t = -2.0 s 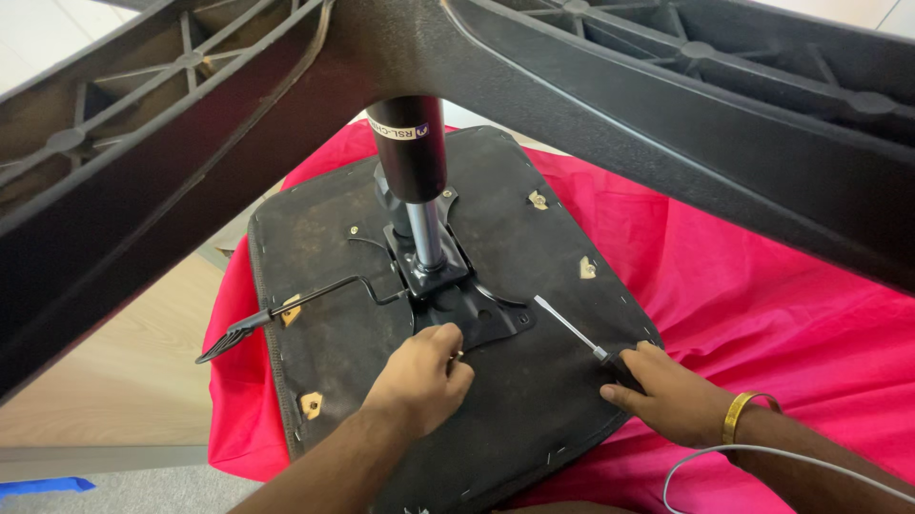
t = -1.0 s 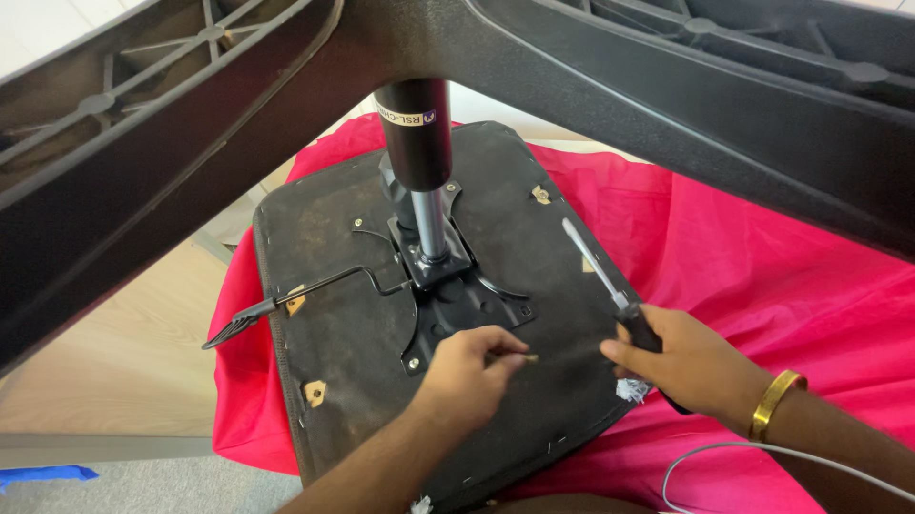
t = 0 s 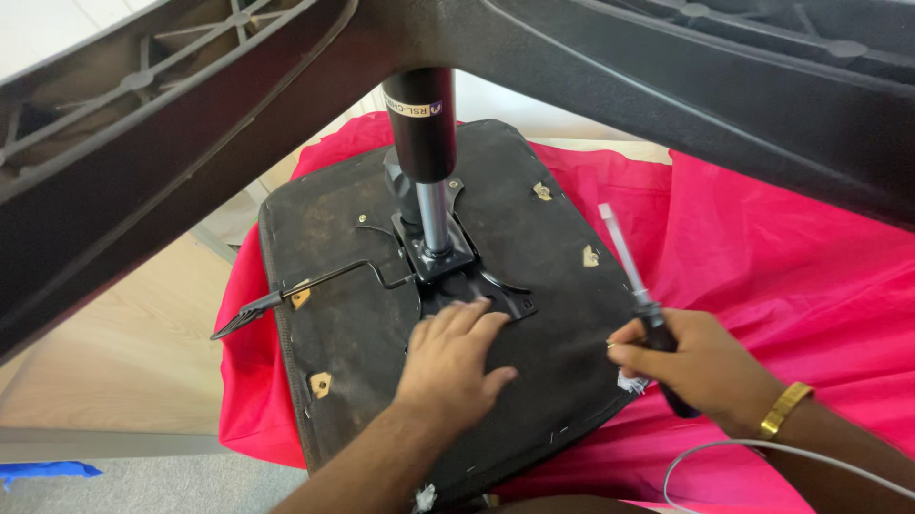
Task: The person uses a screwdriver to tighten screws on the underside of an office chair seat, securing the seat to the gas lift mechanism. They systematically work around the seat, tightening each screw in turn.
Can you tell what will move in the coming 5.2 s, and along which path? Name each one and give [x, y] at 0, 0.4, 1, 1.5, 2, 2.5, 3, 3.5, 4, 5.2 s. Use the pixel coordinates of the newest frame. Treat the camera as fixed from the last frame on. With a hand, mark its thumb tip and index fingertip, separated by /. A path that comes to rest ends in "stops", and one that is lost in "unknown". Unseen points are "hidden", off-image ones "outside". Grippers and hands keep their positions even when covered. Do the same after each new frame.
black-handled screwdriver: [648, 308] [760, 315] [750, 354] [756, 358] [777, 361] [805, 367] [748, 339] [673, 339] [660, 332] [647, 342]
small metal screw: [610, 344] hidden hidden hidden [740, 393] [751, 390] hidden hidden hidden hidden
left hand: [513, 374]/[502, 313] [496, 413]/[478, 323] [490, 449]/[478, 325] unknown
right hand: [613, 349]/[615, 351] [721, 347]/[727, 345] [721, 385]/[728, 383] [734, 393]/[746, 386] [756, 394]/[762, 389] [767, 392]/[780, 397] [708, 364]/[718, 363] [650, 369]/[653, 356] [637, 366]/[637, 339] [633, 373]/[634, 353]

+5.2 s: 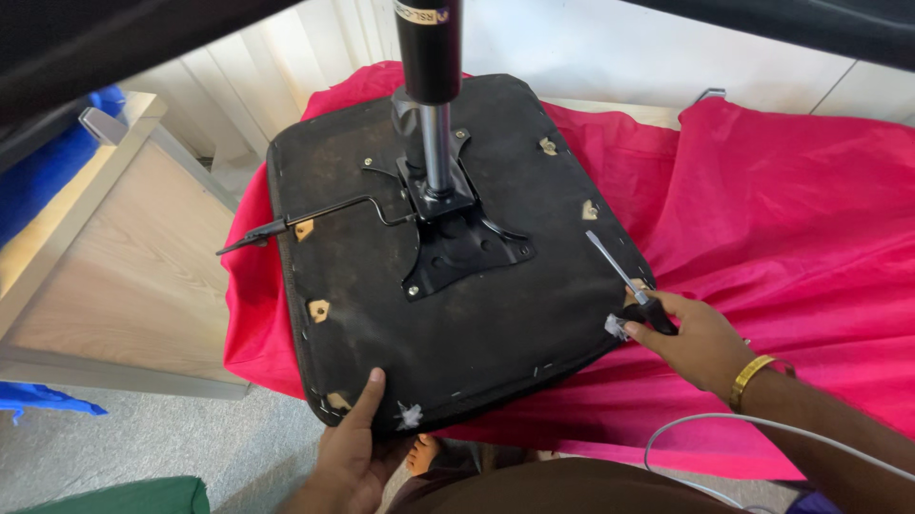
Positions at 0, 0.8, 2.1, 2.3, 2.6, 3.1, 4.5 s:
black-handled screwdriver: [643, 298] [632, 314] [641, 348] [641, 346] [647, 338] [653, 342] [706, 312]
left hand: [379, 374]/[380, 393] [364, 366]/[367, 395] [353, 371]/[366, 393] [359, 350]/[298, 411] [507, 350]/[476, 271] [519, 380]/[509, 304] [516, 396]/[512, 305]
right hand: [627, 327]/[629, 310] [625, 343]/[624, 307] [663, 368]/[632, 333] [658, 365]/[637, 336] [661, 366]/[631, 329] [677, 401]/[652, 356] [749, 333]/[741, 321]

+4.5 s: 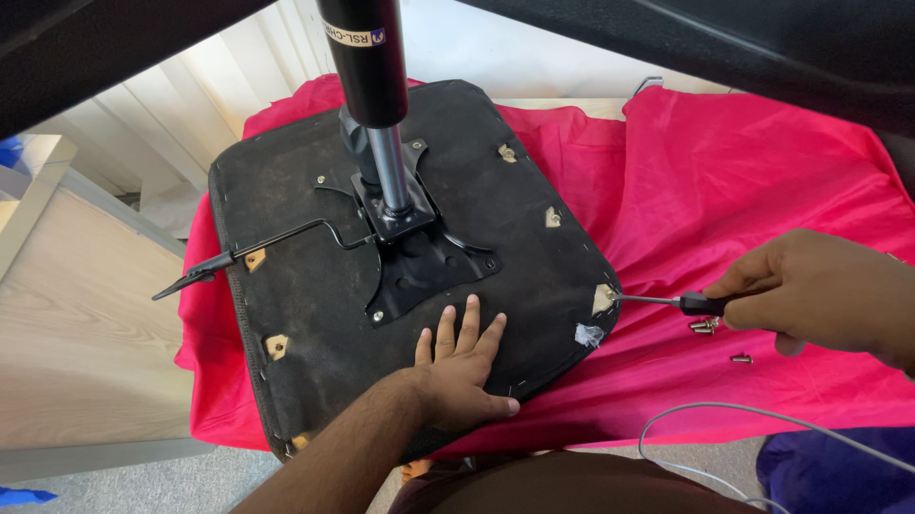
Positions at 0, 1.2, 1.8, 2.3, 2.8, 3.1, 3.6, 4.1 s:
black-handled screwdriver: [686, 303] [675, 277] [651, 263] [650, 254] [648, 232] [635, 228] stops
left hand: [514, 411]/[498, 317] [513, 412]/[499, 319] [606, 247]/[622, 202] [648, 273]/[657, 237] [639, 261]/[646, 233] [636, 262]/[642, 229] [636, 261]/[643, 227] [639, 261]/[644, 222]
right hand: [729, 320]/[719, 308] [699, 274]/[699, 275] [669, 254]/[665, 235] [633, 191]/[678, 177] [630, 193]/[673, 221] [629, 205]/[661, 224] [625, 205]/[644, 209] [629, 215]/[632, 215]

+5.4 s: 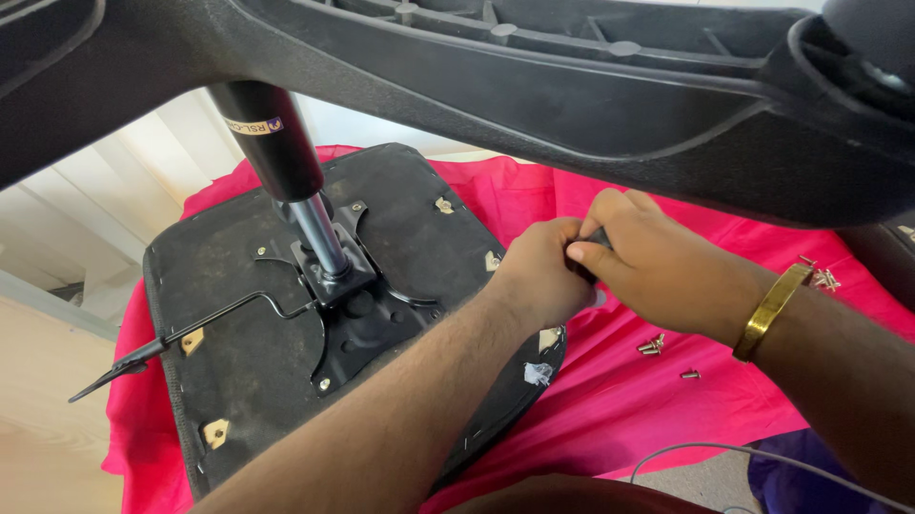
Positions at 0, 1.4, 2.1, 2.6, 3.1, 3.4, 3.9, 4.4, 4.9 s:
left hand: [602, 295]/[599, 262] [589, 300]/[583, 253] [591, 305]/[580, 251] [591, 291]/[589, 245] [596, 305]/[591, 255] [600, 309]/[588, 266] [600, 310]/[598, 257] [596, 312]/[590, 272] [593, 301]/[593, 270]
right hand: [568, 251]/[581, 235] [583, 253]/[567, 240] [582, 268]/[589, 246] [600, 260]/[589, 232] [596, 260]/[589, 244] [612, 273]/[600, 246] [610, 264]/[598, 255] [594, 281]/[593, 264] [603, 271]/[609, 256]

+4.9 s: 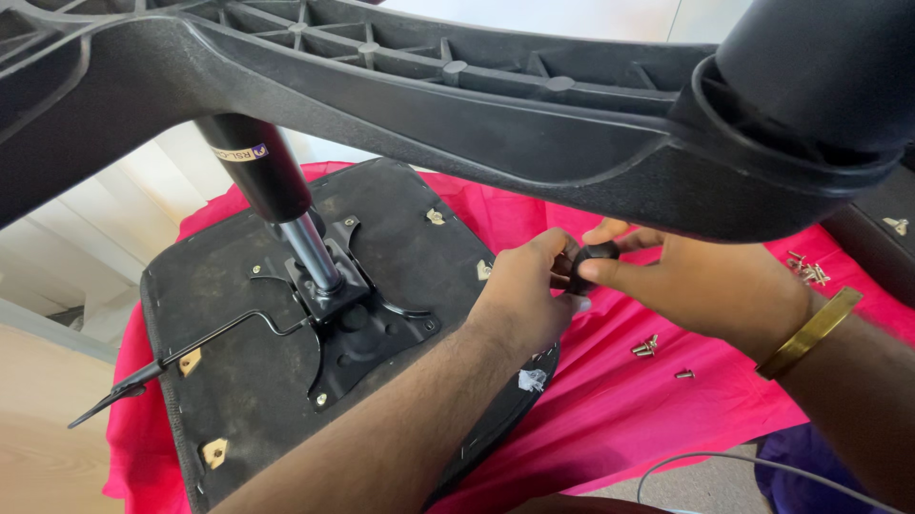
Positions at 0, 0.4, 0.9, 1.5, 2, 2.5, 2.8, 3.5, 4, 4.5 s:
left hand: [581, 302]/[579, 271] [587, 309]/[573, 279] [582, 308]/[573, 269] [585, 317]/[569, 274] [588, 306]/[574, 253] [578, 303]/[574, 259] [584, 309]/[572, 265] [596, 303]/[573, 270] [581, 297]/[568, 243] [589, 289]/[577, 237]
right hand: [589, 272]/[595, 256] [587, 270]/[589, 260] [573, 262]/[577, 255] [575, 272]/[576, 263] [585, 284]/[592, 272] [592, 267]/[584, 230] [575, 267]/[578, 256] [580, 268]/[587, 239] [582, 262]/[596, 247] [598, 266]/[602, 244]

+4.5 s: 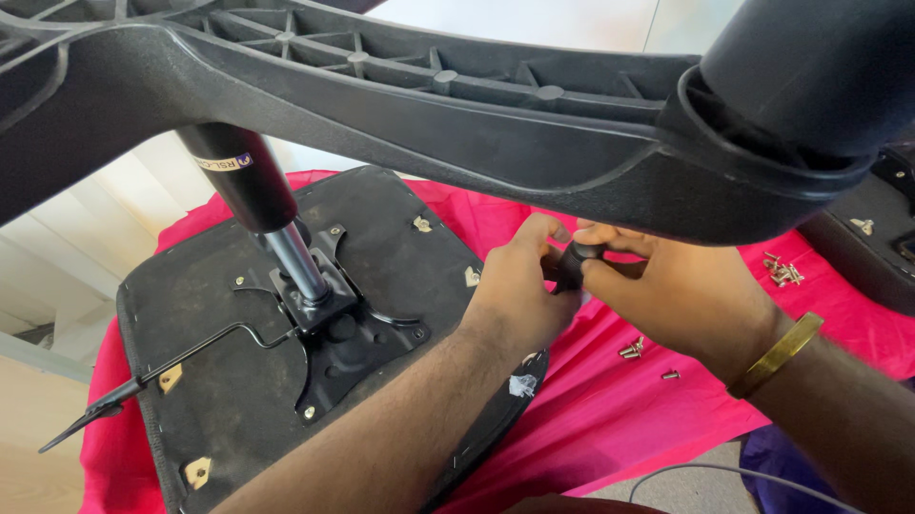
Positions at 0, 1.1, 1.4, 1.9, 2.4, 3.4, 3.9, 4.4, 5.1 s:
left hand: [578, 294]/[566, 242] [589, 280]/[592, 275] [604, 276]/[599, 270] [601, 282]/[590, 267] [583, 292]/[586, 260] [581, 294]/[567, 230] [580, 294]/[571, 237] [574, 298]/[569, 237] [584, 294]/[578, 228]
right hand: [587, 272]/[590, 249] [595, 267]/[598, 251] [590, 261]/[598, 251] [591, 259]/[592, 245] [588, 266]/[612, 278] [586, 264]/[584, 235] stops

